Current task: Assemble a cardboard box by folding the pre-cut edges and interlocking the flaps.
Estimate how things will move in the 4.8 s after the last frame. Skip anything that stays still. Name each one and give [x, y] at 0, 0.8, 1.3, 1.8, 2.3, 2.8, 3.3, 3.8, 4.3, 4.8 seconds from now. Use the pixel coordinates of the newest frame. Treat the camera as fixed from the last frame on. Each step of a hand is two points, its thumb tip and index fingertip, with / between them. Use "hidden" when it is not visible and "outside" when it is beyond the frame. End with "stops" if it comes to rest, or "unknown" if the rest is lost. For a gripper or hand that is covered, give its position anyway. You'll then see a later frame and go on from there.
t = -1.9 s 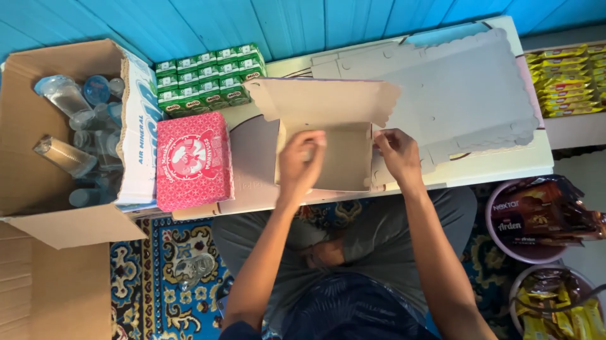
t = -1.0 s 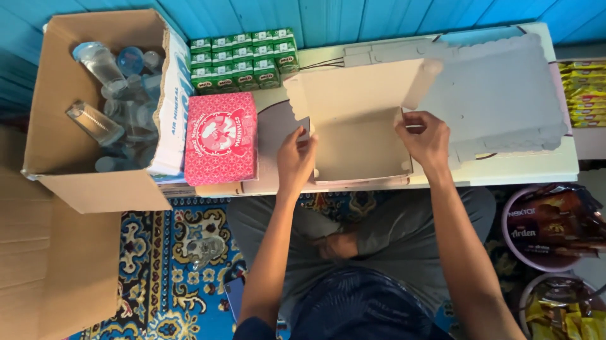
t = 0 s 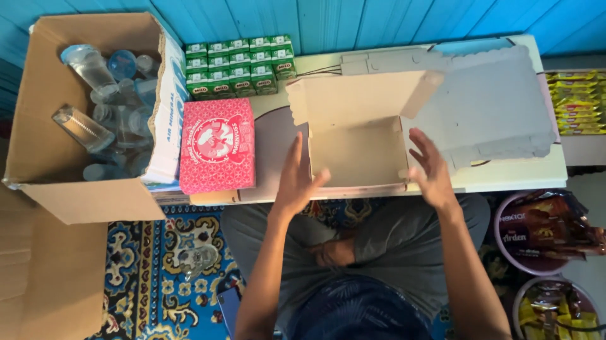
pink patterned cardboard box with hinged lid: [356, 130] [358, 143] [356, 144] [357, 143] [362, 129] [374, 125] [387, 132] [387, 117] [390, 105] [378, 108]
left hand: [329, 170]/[298, 132] [349, 194]/[311, 154] [346, 190]/[313, 155] [346, 198]/[315, 159] [362, 195]/[333, 165] [383, 202]/[360, 169] [339, 143]/[326, 123] [312, 140]/[309, 140] [331, 168]/[320, 169] [330, 170]/[320, 164]
right hand: [408, 171]/[415, 131] [368, 198]/[402, 146] [367, 194]/[399, 146] [378, 197]/[407, 152] [392, 183]/[431, 157] [379, 184]/[425, 171] [400, 181]/[432, 170] [434, 157]/[460, 136] [431, 113]/[455, 77] [400, 116]/[427, 81]

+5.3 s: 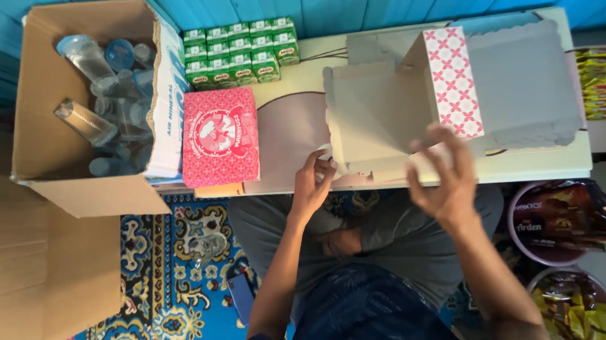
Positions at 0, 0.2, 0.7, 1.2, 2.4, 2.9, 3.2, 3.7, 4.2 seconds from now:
pink patterned cardboard box with hinged lid: [405, 102] [407, 104] [408, 106] [407, 107] [416, 103] [420, 103] [419, 103] stops
left hand: [334, 164]/[326, 150] [338, 177]/[329, 151] [337, 178]/[343, 165] [338, 175]/[342, 167] [358, 164]/[357, 162] [361, 166]/[361, 163] [357, 167]/[361, 163] [357, 167]/[359, 164] [365, 169]/[364, 167]
right hand: [410, 162]/[416, 141] [373, 181]/[371, 176] [363, 178]/[365, 169] [362, 179]/[362, 169] [371, 197]/[373, 180] [366, 198]/[366, 181] [366, 194]/[366, 179] [366, 190]/[365, 177] [372, 180]/[365, 178]

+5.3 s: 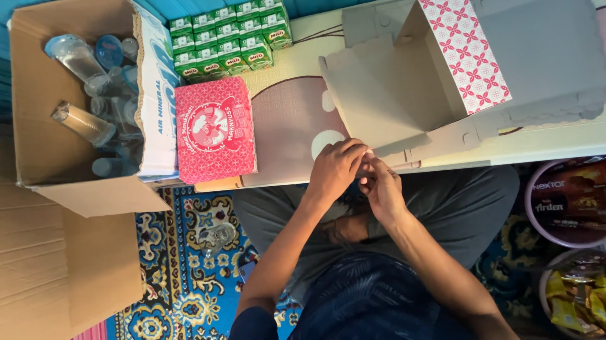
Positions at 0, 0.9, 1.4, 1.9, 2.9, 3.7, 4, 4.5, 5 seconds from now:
left hand: [362, 153]/[368, 151] [362, 154]/[370, 153] [361, 154]/[367, 153] [357, 158]/[366, 153] [356, 161]/[365, 157] [354, 153]/[353, 155] stops
right hand: [369, 155]/[364, 161] [368, 154]/[366, 164] [367, 158]/[362, 160] [366, 157]/[362, 158] [367, 155]/[366, 159] [372, 151]/[371, 140] [373, 146]/[369, 143] stops

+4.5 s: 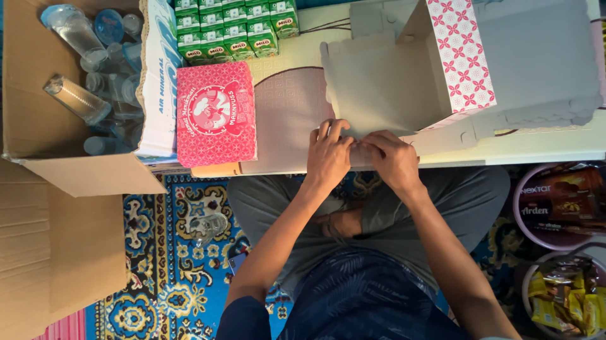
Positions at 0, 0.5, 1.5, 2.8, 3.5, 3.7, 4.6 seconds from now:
pink patterned cardboard box with hinged lid: [413, 72] [413, 72] [411, 76] [400, 88] [399, 88] [407, 86] [418, 82]
left hand: [349, 145]/[348, 146] [348, 145]/[348, 147] [355, 147]/[347, 138] [348, 145]/[338, 137] [346, 143]/[336, 147] [362, 150]/[351, 150] [399, 49]/[462, 6]
right hand: [369, 143]/[364, 139] [366, 144]/[362, 138] [394, 145]/[392, 141] [388, 151]/[385, 139] [369, 144]/[369, 140] [368, 158]/[371, 159] [387, 149]/[388, 170]

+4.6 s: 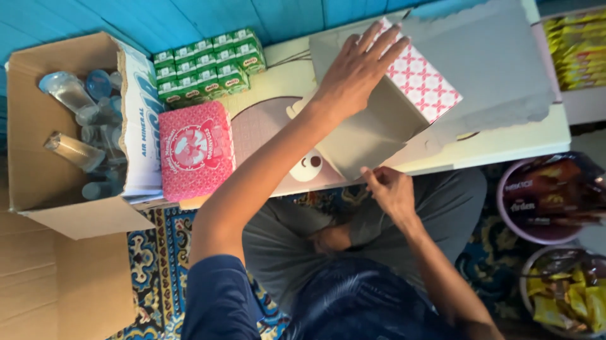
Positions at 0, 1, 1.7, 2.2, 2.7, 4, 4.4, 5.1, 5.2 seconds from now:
pink patterned cardboard box with hinged lid: [382, 106] [355, 96] [332, 121] [327, 116] [316, 121] [330, 123] [328, 120] [315, 111] [315, 112]
left hand: [360, 79]/[405, 39] [329, 81]/[327, 25] [315, 151]/[273, 134] [320, 135]/[271, 122] [324, 134]/[267, 115] [389, 187]/[389, 173] [387, 182]/[380, 163] [378, 151]/[379, 148] [377, 151]/[377, 148]
right hand: [364, 169]/[370, 188] [416, 125]/[416, 131] [372, 64]/[372, 62] [353, 58]/[352, 56] [372, 86]/[373, 78] [402, 159]/[402, 155] [392, 157]/[394, 154] [392, 166]/[396, 165] [390, 170]/[393, 170]

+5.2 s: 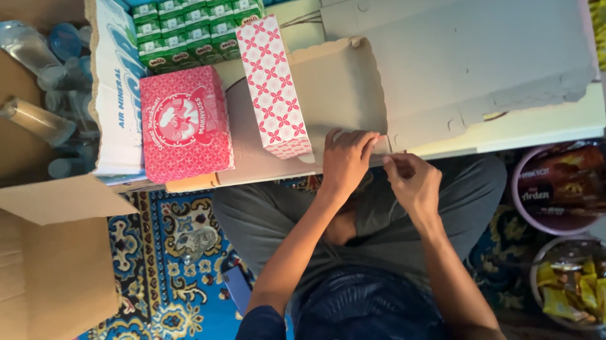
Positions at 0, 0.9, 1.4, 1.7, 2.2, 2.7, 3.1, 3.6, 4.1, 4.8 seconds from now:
left hand: [375, 139]/[376, 136] [373, 139]/[376, 134] [372, 138]/[375, 133] [372, 138]/[374, 134] [369, 140]/[373, 134] [367, 142]/[377, 136] [375, 146]/[381, 138] [371, 142]/[375, 136] [369, 141]/[373, 140] [366, 148]/[367, 145]
right hand: [388, 159]/[391, 159] [381, 145]/[378, 146] [379, 145]/[374, 145] [378, 142]/[372, 145] [375, 142]/[373, 147] [376, 141]/[372, 147] [381, 140]/[376, 147] [382, 140]/[376, 144] [385, 143]/[383, 140] [387, 139]/[380, 135]

